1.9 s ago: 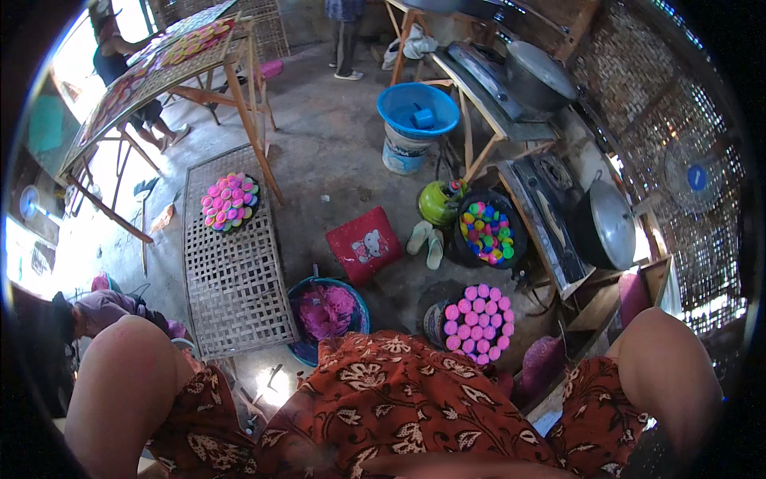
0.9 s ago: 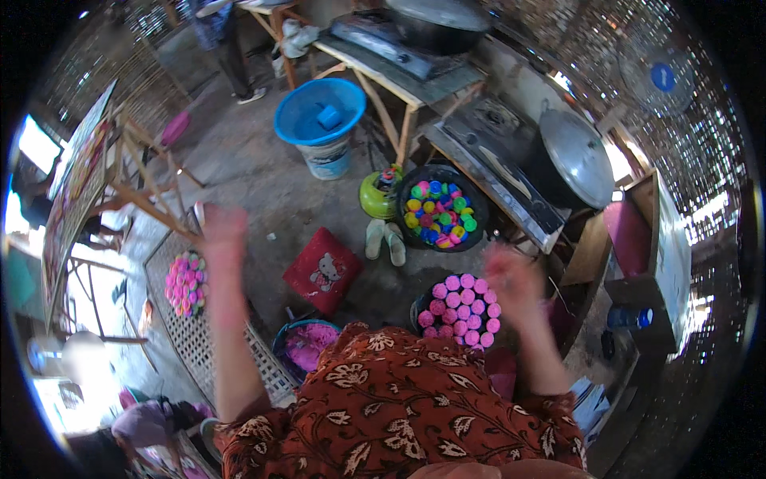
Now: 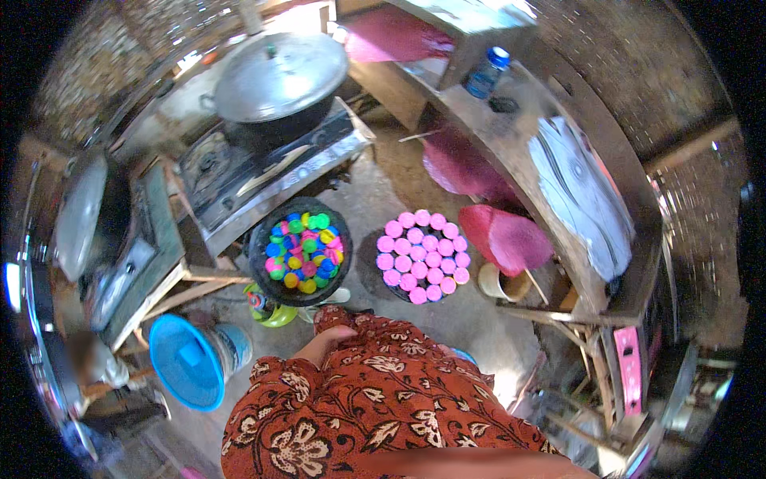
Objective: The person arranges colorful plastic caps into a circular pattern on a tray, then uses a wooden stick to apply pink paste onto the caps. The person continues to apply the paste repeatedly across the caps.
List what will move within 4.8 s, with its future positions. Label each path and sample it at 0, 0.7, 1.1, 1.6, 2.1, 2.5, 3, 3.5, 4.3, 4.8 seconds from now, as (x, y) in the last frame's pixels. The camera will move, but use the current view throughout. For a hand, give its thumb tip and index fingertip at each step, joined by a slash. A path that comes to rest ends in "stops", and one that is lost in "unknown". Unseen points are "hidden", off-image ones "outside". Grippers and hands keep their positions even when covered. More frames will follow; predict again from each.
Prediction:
round tray of pink paste-filled caps: (421, 256) (421, 256) (422, 260) (420, 251) (416, 250) (415, 270) (418, 288) stops
blue basin of pink paste: (461, 357) (461, 357) (461, 357) (438, 391) (439, 380) (451, 375) (459, 365) stops
left hand: (357, 336)/(354, 337) (367, 298)/(371, 301) (373, 270)/(379, 269) (382, 254)/(386, 256) (376, 253)/(382, 252) (368, 272)/(373, 274) (370, 292)/(376, 291) (366, 289)/(371, 291) (341, 234)/(340, 227) (352, 204)/(336, 193)
right hand: (447, 384)/(450, 386) (397, 363)/(401, 363) (412, 329)/(416, 330) (414, 389)/(413, 392) (407, 394)/(407, 387) (417, 394)/(417, 389) (439, 334)/(441, 327) (436, 335)/(441, 327) (456, 346)/(459, 340) (460, 365)/(462, 360)

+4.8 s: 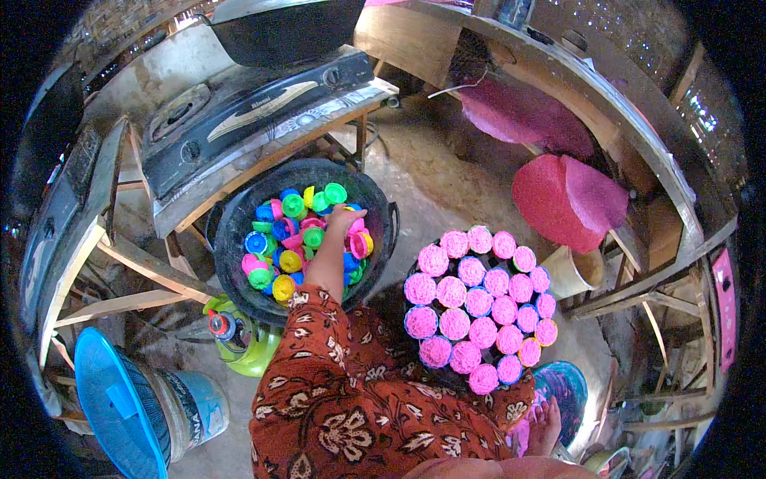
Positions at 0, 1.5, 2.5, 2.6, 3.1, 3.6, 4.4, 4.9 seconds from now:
pink plastic cap: hidden (526, 339) (524, 359) (524, 359) hidden hidden hidden (508, 346)
blue plastic cap: hidden (490, 285) (496, 309) (505, 319) (490, 327) (483, 360) (488, 355) (487, 355)
yellow plastic cap: hidden (480, 300) (484, 319) (494, 331) (482, 341) (488, 353) (461, 336) (461, 333)
yellow plastic cap: hidden (479, 312) (475, 328) (484, 339) (457, 361) (427, 345) (407, 325) (425, 355)
left hand: (363, 213)/(340, 205) (497, 288)/(476, 273) (485, 287)/(496, 304) (497, 301)/(502, 312) (477, 358)/(477, 330) (444, 346)/(449, 323) (420, 317)/(425, 301) (440, 351)/(447, 339)
right hand: (555, 406)/(554, 397) (526, 334)/(528, 318) (521, 344)/(533, 328) (512, 348)/(530, 321) (495, 347)/(497, 322) (491, 343)/(491, 335) (468, 324)/(472, 315) (490, 354)/(496, 340)

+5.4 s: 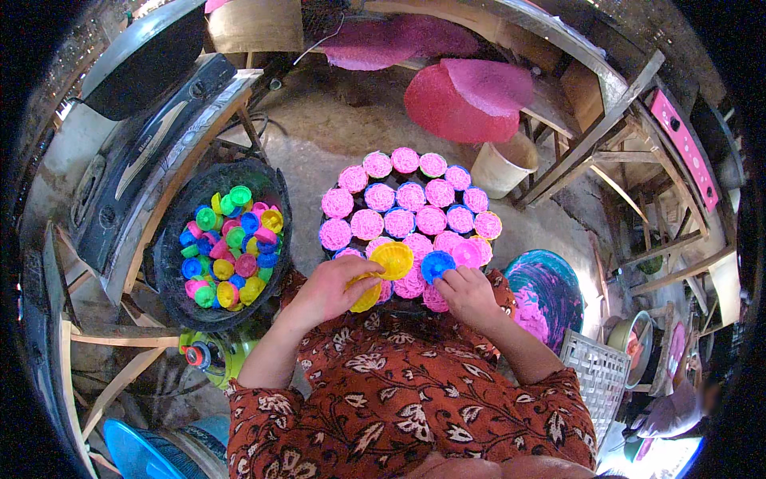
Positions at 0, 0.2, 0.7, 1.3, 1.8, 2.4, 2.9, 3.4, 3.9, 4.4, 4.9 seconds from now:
blue plastic cap: (437, 267) (436, 267) (438, 273) (439, 275) (437, 275) (438, 277) (444, 282) (438, 282) stops
yellow plastic cap: (391, 260) (390, 261) (392, 264) (393, 267) (388, 275) (382, 261) (383, 267) (387, 269) (405, 276) stops
yellow plastic cap: (364, 295) (363, 296) (363, 299) (363, 300) (360, 308) (352, 300) (354, 303) (357, 305) (349, 294) (339, 276) (361, 257)
left hand: (375, 284)/(377, 272) (374, 285)/(377, 273) (376, 288)/(377, 274) (378, 289)/(380, 277) (374, 294)/(376, 283) (366, 285)/(369, 273) (368, 289)/(371, 277) (374, 290)/(377, 278) (368, 282)/(372, 257) (347, 257)/(346, 246) (362, 238)/(358, 233)
right hand: (448, 295)/(438, 284) (446, 295)/(437, 284) (449, 300)/(439, 289) (460, 268)/(462, 256) (438, 300)/(441, 290) (454, 280)/(455, 254) (447, 302)/(434, 262) (440, 283)/(433, 244) (411, 258)/(406, 252) (407, 267)/(406, 259) (412, 252)/(414, 242)

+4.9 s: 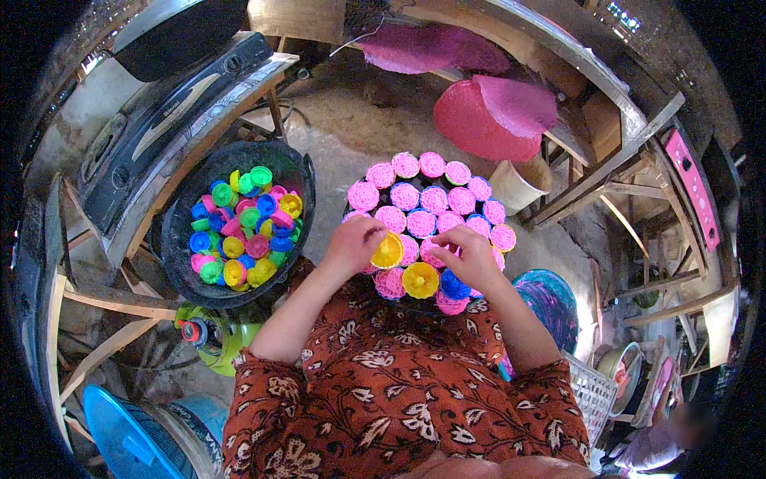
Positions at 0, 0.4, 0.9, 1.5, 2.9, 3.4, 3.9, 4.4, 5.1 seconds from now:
blue plastic cap: hidden hidden hidden hidden (245, 213) (251, 213) (381, 217) (380, 225) (380, 225)
pink plastic cap: hidden hidden hidden hidden (247, 235) (277, 238) (242, 251) (271, 239) (374, 166)
yellow plastic cap: hidden hidden hidden hidden hidden hidden (231, 222) (262, 204) (274, 193)
blue plastic cap: hidden hidden hidden hidden (226, 200) (231, 203) (202, 232) (230, 209) (242, 204)
left hand: (384, 234)/(380, 228) (391, 244)/(388, 237) (388, 246)/(386, 237) (276, 198)/(272, 188) (237, 204)/(233, 190) (229, 211)/(244, 193) (195, 237)/(214, 217) (221, 215)/(244, 196) (236, 208)/(255, 191)
right hand: (432, 253)/(435, 244) (431, 260)/(434, 253) (428, 267)/(427, 260) (454, 264)/(459, 258) (408, 239)/(408, 230) (253, 195)/(256, 185) (386, 206)/(390, 203) (372, 202)/(377, 190) (373, 180)/(372, 167)

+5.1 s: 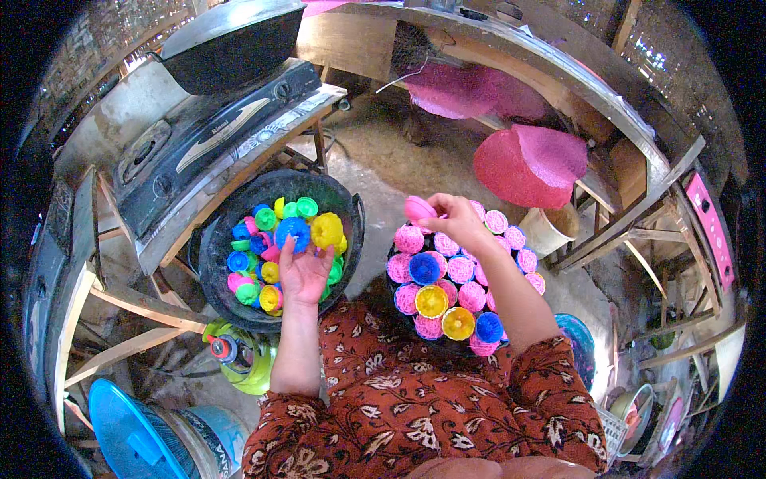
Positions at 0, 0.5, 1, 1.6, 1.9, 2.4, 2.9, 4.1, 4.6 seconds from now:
pink plastic cap: (420, 212) (430, 239) stops
yellow plastic cap: (327, 230) (324, 233) (392, 226) (448, 221) stops
blue plastic cap: (292, 235) (290, 236) (357, 219) (335, 245) (346, 244) (382, 249) (398, 261) (474, 224) (476, 224)
pink plastic cap: hidden hidden (343, 218) (325, 235) (334, 231) (369, 238) (374, 255) (350, 258) (350, 259)
left hand: (287, 238)/(305, 224) (284, 241)/(300, 226) (357, 227)/(375, 211) (342, 262)/(334, 225) (332, 245)/(336, 222) (346, 235)/(371, 228) (338, 247)/(369, 240) (327, 243)/(348, 241) (326, 243)/(348, 241)
right hand: (419, 226)/(419, 213) (444, 259)/(435, 250) (406, 229)/(400, 227) (460, 238)/(457, 234) (456, 235)/(450, 225) (369, 262)/(384, 226) (401, 261)/(400, 243) (478, 220)/(486, 213) (469, 237)/(479, 206)

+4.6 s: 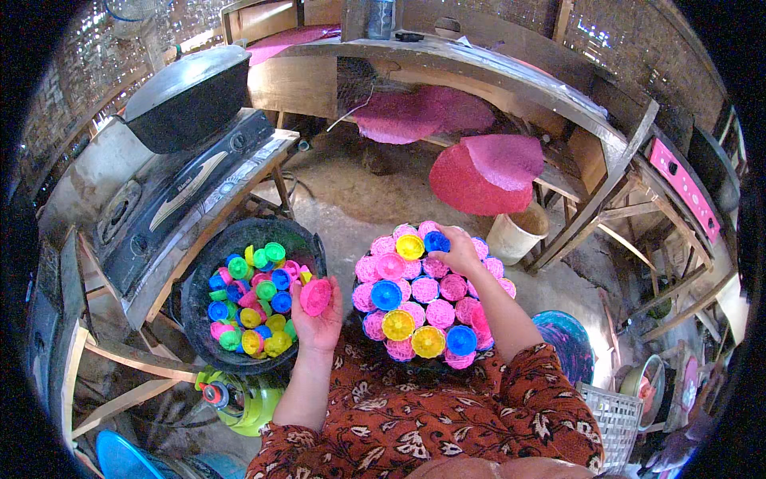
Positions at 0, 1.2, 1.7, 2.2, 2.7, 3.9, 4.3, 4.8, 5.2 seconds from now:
pink plastic cap: (316, 296) (466, 246) stops
handful of colorful plastic caps: hidden hidden hidden hidden hidden (282, 252) (298, 279) (294, 279) (339, 285)
left hand: (292, 284)/(311, 279) (344, 284)/(372, 285) (276, 344)/(247, 321) (262, 395)/(228, 381) (259, 346)/(260, 329) (289, 262)/(275, 243) (302, 276)/(303, 272) (296, 272)/(300, 269) (337, 309)/(336, 265)
right hand: (431, 256)/(436, 225) (477, 241)/(480, 239) (486, 232)/(490, 229) (476, 232)/(476, 229) (493, 254)/(490, 248) (566, 331)/(565, 326) (543, 330)/(543, 324) (476, 320)/(475, 311) (387, 270)/(378, 264)

